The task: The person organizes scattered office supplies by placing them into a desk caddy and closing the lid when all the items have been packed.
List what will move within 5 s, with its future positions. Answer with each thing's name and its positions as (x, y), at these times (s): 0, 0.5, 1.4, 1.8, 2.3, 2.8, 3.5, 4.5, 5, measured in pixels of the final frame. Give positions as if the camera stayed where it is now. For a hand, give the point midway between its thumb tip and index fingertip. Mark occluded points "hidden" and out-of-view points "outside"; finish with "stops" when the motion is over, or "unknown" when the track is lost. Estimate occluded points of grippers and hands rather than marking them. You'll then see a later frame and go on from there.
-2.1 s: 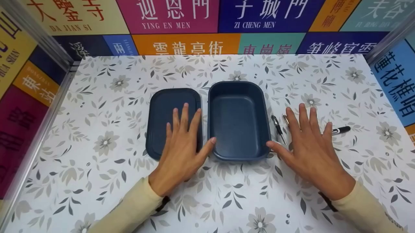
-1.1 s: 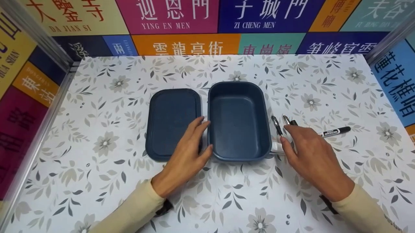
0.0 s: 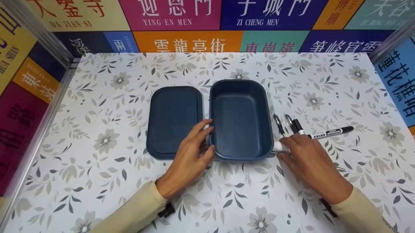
small white stapler: (282, 147) (282, 148) (283, 142) (288, 131) (285, 121) (271, 115) (250, 106) (239, 102) (237, 101)
right hand: (283, 146) (284, 146) (289, 141) (293, 131) (290, 122) (277, 116) (256, 107) (245, 102) (242, 102)

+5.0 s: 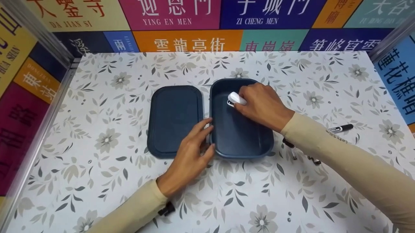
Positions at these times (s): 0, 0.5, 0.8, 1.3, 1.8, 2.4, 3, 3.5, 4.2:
small white stapler: (237, 100) (233, 102) (231, 101) (230, 100) (229, 102) (229, 105) stops
right hand: (242, 100) (240, 102) (239, 101) (237, 100) (237, 102) (235, 103) (241, 101) (248, 103) (267, 105)

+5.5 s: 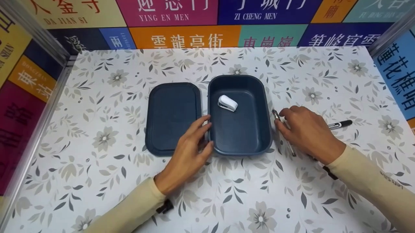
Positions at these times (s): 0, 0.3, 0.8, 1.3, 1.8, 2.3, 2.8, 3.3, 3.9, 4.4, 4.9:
black gel pen: (284, 133) (284, 133) (284, 133) (284, 132) (284, 132) (284, 132) (284, 131) (283, 126) (283, 122) (283, 115) (276, 116)
right hand: (283, 116) (284, 120) (286, 127) (288, 129) (289, 130) (289, 131) (287, 129) (287, 125) (288, 120) (290, 115) (280, 114)

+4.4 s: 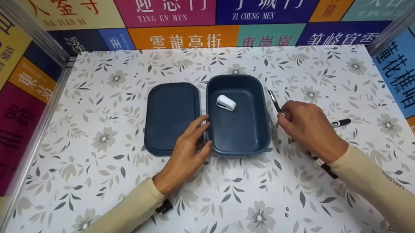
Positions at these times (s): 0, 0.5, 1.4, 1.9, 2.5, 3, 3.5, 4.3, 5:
black gel pen: (281, 115) (274, 115) (267, 116) (263, 113) (258, 113) (252, 110) (242, 107) (230, 105) (224, 111)
right hand: (288, 114) (278, 113) (271, 115) (268, 112) (262, 108) (256, 105) (246, 103) (235, 104) (229, 107)

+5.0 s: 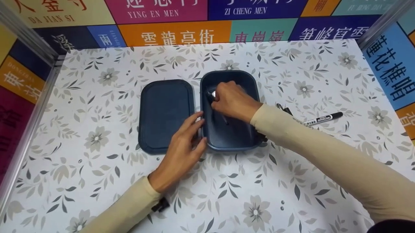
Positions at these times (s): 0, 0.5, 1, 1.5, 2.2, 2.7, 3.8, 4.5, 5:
black gel pen: (218, 107) (214, 117) stops
right hand: (224, 103) (221, 103) (223, 104) (232, 105) (246, 108) (259, 110) (279, 118) (295, 121) (294, 123)

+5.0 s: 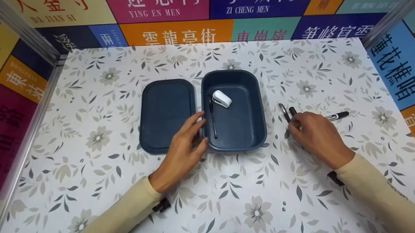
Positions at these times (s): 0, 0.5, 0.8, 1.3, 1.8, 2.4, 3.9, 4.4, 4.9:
black gel pen: (291, 125) (289, 126) (289, 127) (289, 127) (289, 127) (288, 124) (274, 114) (265, 112) (254, 111)
right hand: (296, 123) (295, 125) (294, 126) (296, 128) (294, 128) (294, 124) (280, 113) (271, 111) (261, 110)

